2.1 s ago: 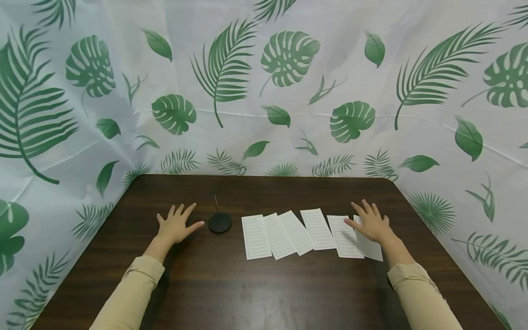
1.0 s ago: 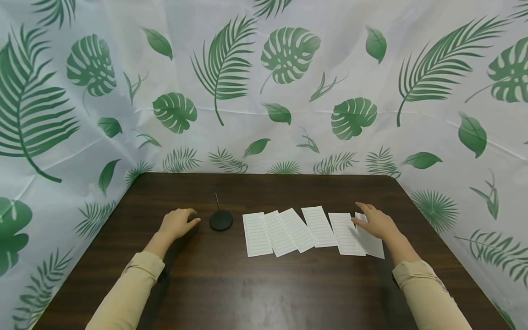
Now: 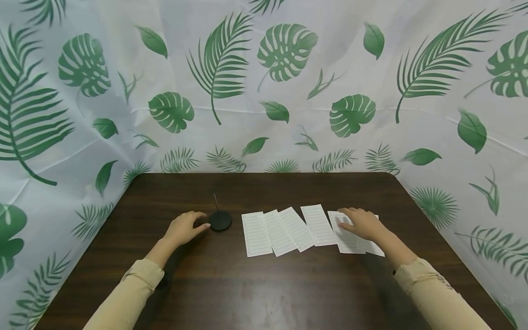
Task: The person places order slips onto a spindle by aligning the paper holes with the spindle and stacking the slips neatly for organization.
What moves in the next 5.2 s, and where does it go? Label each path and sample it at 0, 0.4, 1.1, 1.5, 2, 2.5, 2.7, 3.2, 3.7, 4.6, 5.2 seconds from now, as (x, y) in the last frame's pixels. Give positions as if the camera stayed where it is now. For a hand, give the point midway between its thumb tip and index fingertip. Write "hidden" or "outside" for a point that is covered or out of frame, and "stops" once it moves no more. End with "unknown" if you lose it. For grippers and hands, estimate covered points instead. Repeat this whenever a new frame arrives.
left hand: (217, 220) (216, 220) (222, 216) (227, 218) stops
right hand: (347, 218) (336, 220) (314, 219) (300, 217) (277, 219) (266, 218) (266, 219) (264, 225) (263, 228) (260, 230) (258, 233)

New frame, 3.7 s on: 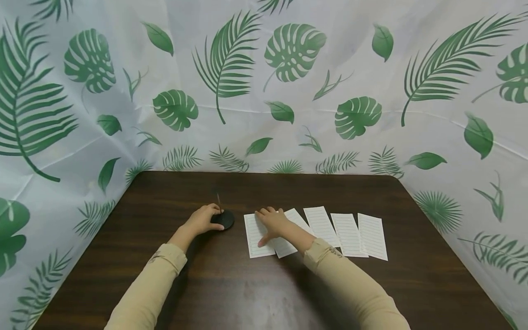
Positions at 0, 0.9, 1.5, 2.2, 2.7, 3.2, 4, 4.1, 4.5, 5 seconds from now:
white lined order slip: (258, 236) (257, 237) (256, 238) (253, 238) (246, 233) (245, 222) (248, 192) (247, 184) (239, 212) (243, 213)
right hand: (266, 228) (263, 231) (261, 234) (256, 231) (254, 226) (257, 217) (259, 207) (257, 208) (261, 208) (264, 216)

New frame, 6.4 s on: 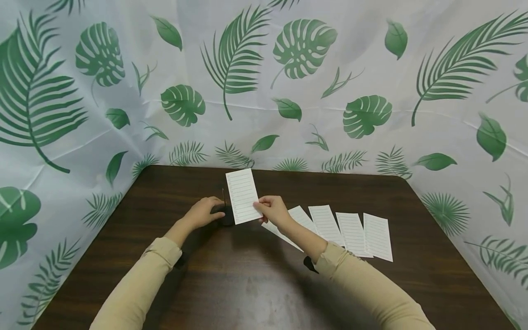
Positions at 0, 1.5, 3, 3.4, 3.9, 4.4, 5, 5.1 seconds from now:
white lined order slip: (243, 196) (234, 202) (234, 208) (234, 212) (234, 219) (235, 224) stops
left hand: (234, 208) (232, 186) (232, 191) (232, 197) (231, 202) (231, 208) stops
right hand: (263, 206) (253, 211) (253, 217) (253, 222) (253, 229) (256, 235) stops

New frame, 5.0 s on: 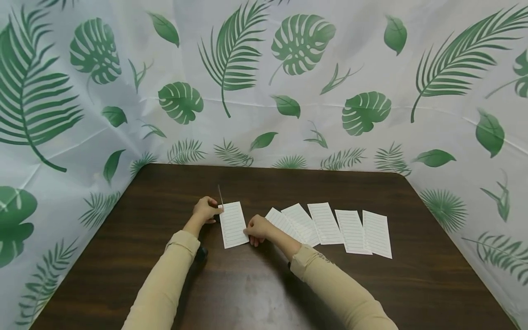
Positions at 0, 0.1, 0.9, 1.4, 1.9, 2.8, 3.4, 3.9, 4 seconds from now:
right hand: (256, 236) (256, 235) (259, 235) (276, 225) (295, 219) (308, 214) stops

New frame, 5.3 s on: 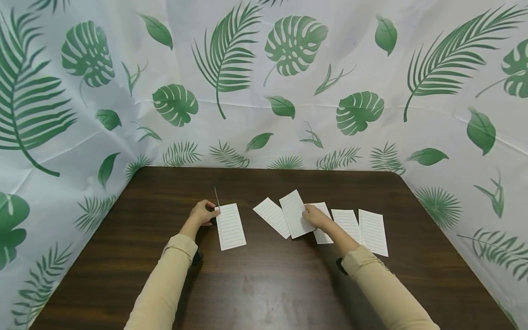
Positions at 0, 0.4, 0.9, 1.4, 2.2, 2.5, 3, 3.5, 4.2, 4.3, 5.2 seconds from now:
white lined order slip: (296, 214) (293, 213) (288, 211) (278, 214) (267, 212) (257, 209) (249, 205) (234, 199) (226, 197) stops
left hand: (227, 210) (228, 209) (224, 206) (221, 207) (217, 204) (217, 195) (214, 189) (219, 181) (224, 179) (224, 180) (224, 185)
right hand: (310, 212) (309, 214) (303, 213) (297, 216) (285, 216) (279, 213) (268, 210) (254, 205) (247, 207) stops

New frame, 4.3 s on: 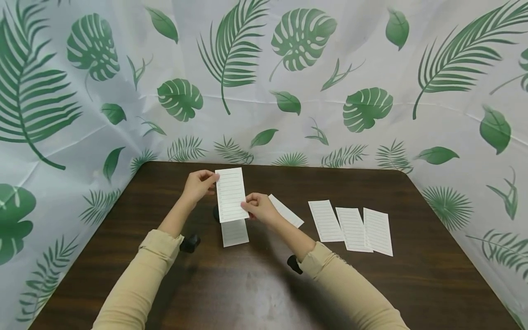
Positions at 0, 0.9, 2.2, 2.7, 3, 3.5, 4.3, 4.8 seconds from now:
white lined order slip: (232, 194) (230, 196) (230, 196) (230, 197) (230, 198) (232, 204) (234, 213) (233, 217)
left hand: (228, 177) (229, 181) (229, 180) (229, 179) (229, 180) (230, 186) (231, 196) (230, 198)
right hand: (251, 205) (250, 206) (250, 206) (250, 207) (250, 208) (252, 213) (251, 221) (253, 226)

